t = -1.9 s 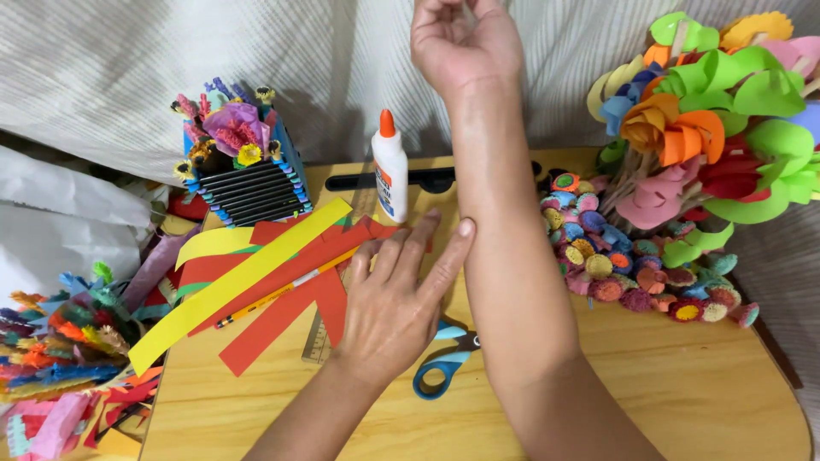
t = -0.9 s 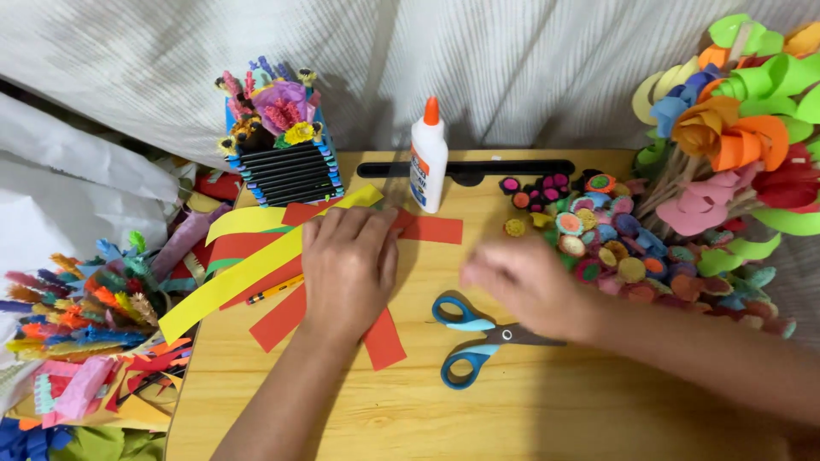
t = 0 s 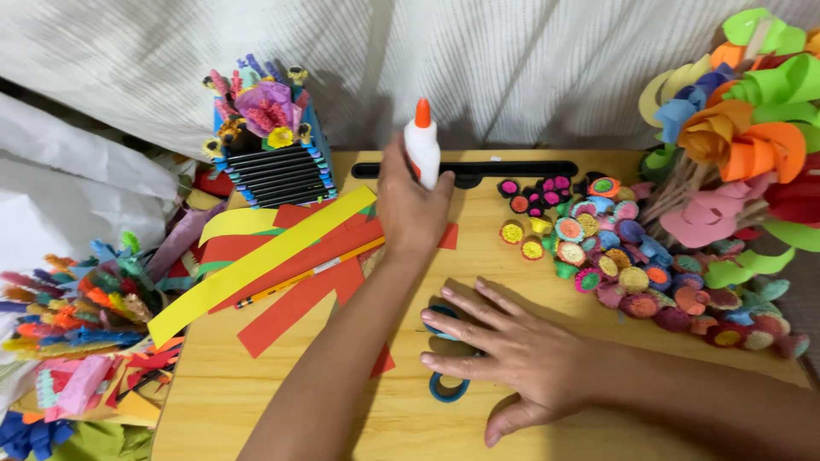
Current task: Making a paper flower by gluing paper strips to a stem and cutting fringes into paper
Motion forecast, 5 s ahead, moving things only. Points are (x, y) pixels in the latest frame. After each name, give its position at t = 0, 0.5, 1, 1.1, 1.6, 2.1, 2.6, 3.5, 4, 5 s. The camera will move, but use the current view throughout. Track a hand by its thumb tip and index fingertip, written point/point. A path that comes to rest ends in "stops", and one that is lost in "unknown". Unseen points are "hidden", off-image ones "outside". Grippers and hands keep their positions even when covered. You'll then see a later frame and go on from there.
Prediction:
white glue bottle with orange cap: (422, 150) (434, 134) (437, 155) stops
long yellow paper strip: (260, 262) (260, 262) (260, 262) (260, 262) (260, 262) (260, 262) (260, 262) (260, 262) (260, 262) (286, 237)
left hand: (446, 177)/(399, 132) (454, 162)/(444, 131) (451, 184)/(447, 152) (450, 185)/(447, 156) (403, 209)/(381, 148) (333, 236)/(336, 218) (328, 242)/(332, 223) (320, 242)/(324, 224) (273, 235)/(283, 222) (292, 249)/(275, 239)
right hand: (488, 449)/(422, 361) (482, 441)/(423, 360) (479, 430)/(426, 353) (480, 430)/(426, 353) (476, 429)/(425, 354) (477, 415)/(428, 346) (568, 236)/(536, 211) (564, 241)/(542, 236) (501, 344)/(476, 314) (490, 373)/(460, 327)

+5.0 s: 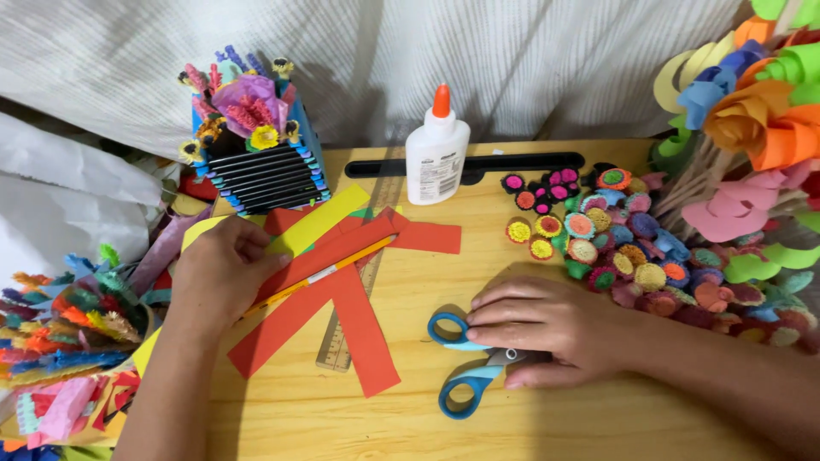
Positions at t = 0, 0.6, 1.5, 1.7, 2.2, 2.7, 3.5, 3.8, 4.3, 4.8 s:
long yellow paper strip: (277, 250) (299, 252) (295, 246) (302, 246) (347, 242) (472, 311) (484, 296) (488, 297) (489, 298) (499, 303)
blue-handled scissors: (496, 359) (496, 359) (496, 359) (496, 359) (493, 381) stops
left hand: (284, 257)/(266, 247) (273, 248)/(267, 249) (290, 257)/(279, 255) (290, 256)/(278, 258) (308, 239)/(309, 218) (490, 311)/(499, 314) (476, 304)/(482, 297) (477, 306)/(483, 297) (475, 308)/(482, 298) (484, 312)/(489, 304)
right hand: (505, 387)/(470, 338) (503, 385)/(473, 337) (502, 382)/(471, 336) (503, 385)/(471, 338) (494, 416)/(469, 370) (511, 385)/(512, 357) (508, 358)/(495, 304) (513, 360)/(502, 305) (515, 362)/(504, 306) (509, 340)/(520, 326)

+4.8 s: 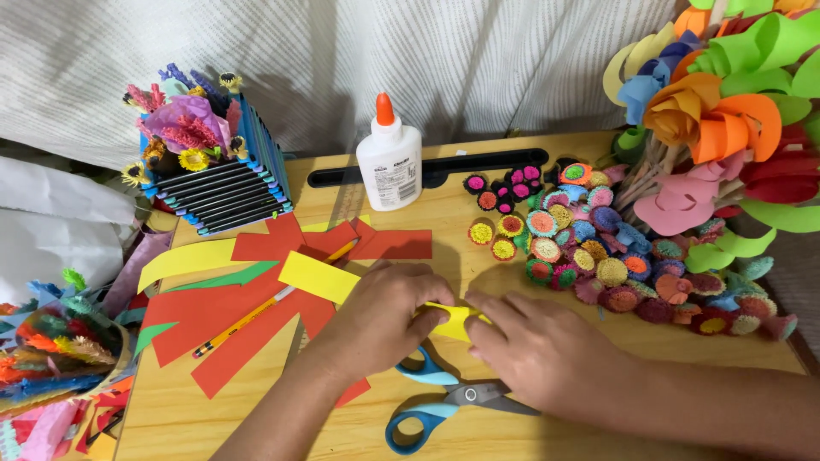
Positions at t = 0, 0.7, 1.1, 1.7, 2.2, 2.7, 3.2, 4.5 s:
long yellow paper strip: (433, 316) (449, 312) (430, 304) (418, 301) (424, 301) (429, 297) (426, 295) (432, 306)
left hand: (447, 317)/(450, 309) (431, 306)/(436, 298) (393, 283)/(398, 278) (380, 277)/(387, 274) (382, 279)/(390, 273) (378, 275)/(386, 267) (367, 266)/(376, 263) (370, 275)/(366, 285)
right hand: (471, 345)/(481, 330) (478, 321)/(462, 295) (474, 315)/(466, 303) (477, 315)/(456, 301) (486, 319)/(461, 302) (491, 315)/(462, 300) (500, 320)/(470, 304) (500, 340)/(464, 312)

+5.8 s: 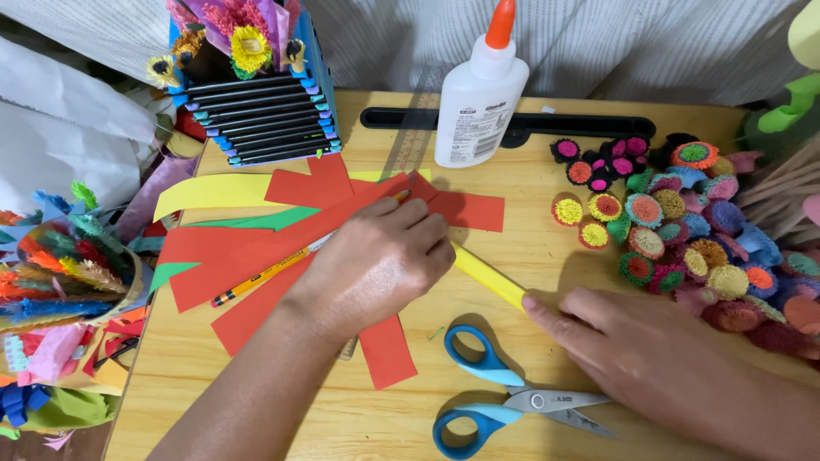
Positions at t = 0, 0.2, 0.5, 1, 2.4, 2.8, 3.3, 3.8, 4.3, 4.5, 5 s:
left hand: (429, 233)/(424, 254) (426, 232)/(424, 254) (425, 233)/(424, 256) (425, 240)/(425, 257) (430, 238)/(447, 233) (431, 253)/(440, 237) (442, 302)/(479, 256) (444, 301)/(491, 257) (444, 301)/(499, 257) stops

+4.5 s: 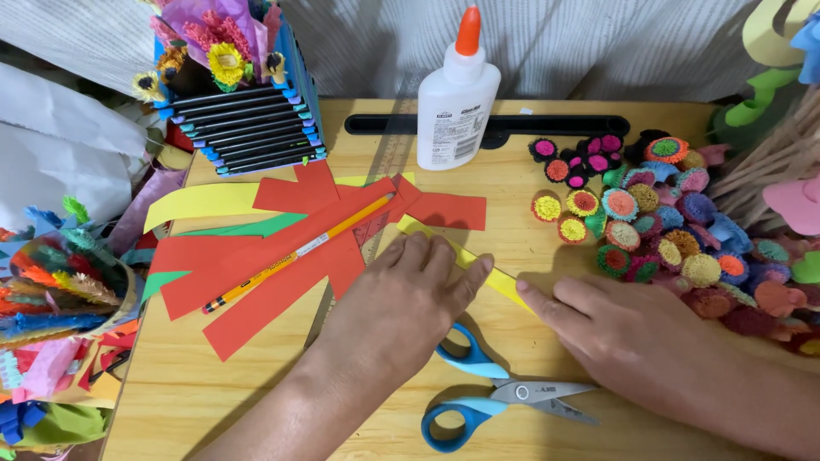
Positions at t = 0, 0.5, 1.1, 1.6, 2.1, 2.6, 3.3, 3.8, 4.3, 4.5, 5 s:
left hand: (431, 301)/(486, 258) (434, 299)/(486, 260) (429, 301)/(484, 260) (450, 298)/(503, 266) (452, 299)/(498, 260) (450, 303)/(502, 269) (448, 306)/(499, 269) (449, 303)/(501, 269) (445, 296)/(492, 264) (406, 241)/(434, 200) (395, 216)/(402, 197)
right hand: (564, 317)/(525, 285) (565, 322)/(523, 285) (564, 322)/(522, 286) (571, 319)/(526, 285) (564, 315)/(530, 287) (579, 327)/(535, 291) (572, 332)/(533, 293) (566, 330)/(531, 294) (560, 323)/(532, 295) stops

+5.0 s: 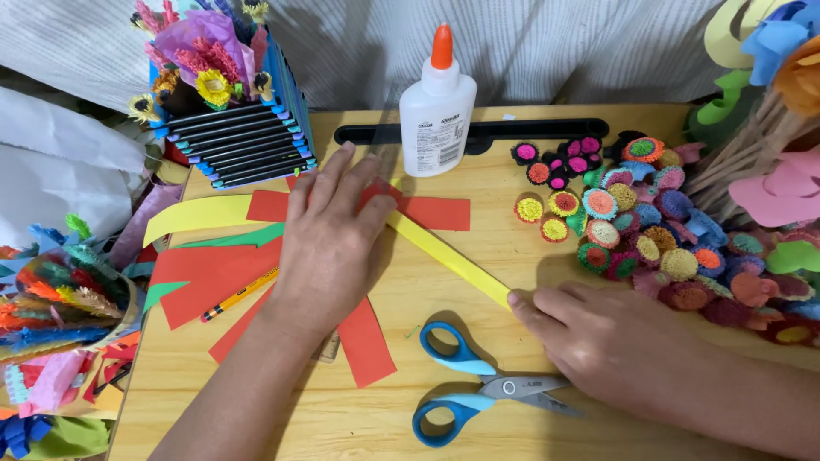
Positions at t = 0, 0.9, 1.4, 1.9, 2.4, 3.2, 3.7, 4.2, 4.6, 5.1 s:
long yellow paper strip: (483, 280) (487, 276) (485, 275) (488, 274) (487, 275) (488, 277) (467, 267) (459, 261) stops
left hand: (383, 222)/(389, 204) (454, 282)/(476, 254) (458, 296)/(481, 263) (453, 299)/(481, 260) (446, 303)/(480, 262) (451, 306)/(487, 265) (428, 297)/(459, 254) (429, 299)/(468, 258) stops
right hand: (543, 323)/(515, 296) (532, 307)/(500, 279) (526, 302)/(497, 271) (541, 300)/(508, 274) (548, 313)/(512, 280) (536, 313)/(511, 286) (540, 302)/(511, 273) stops

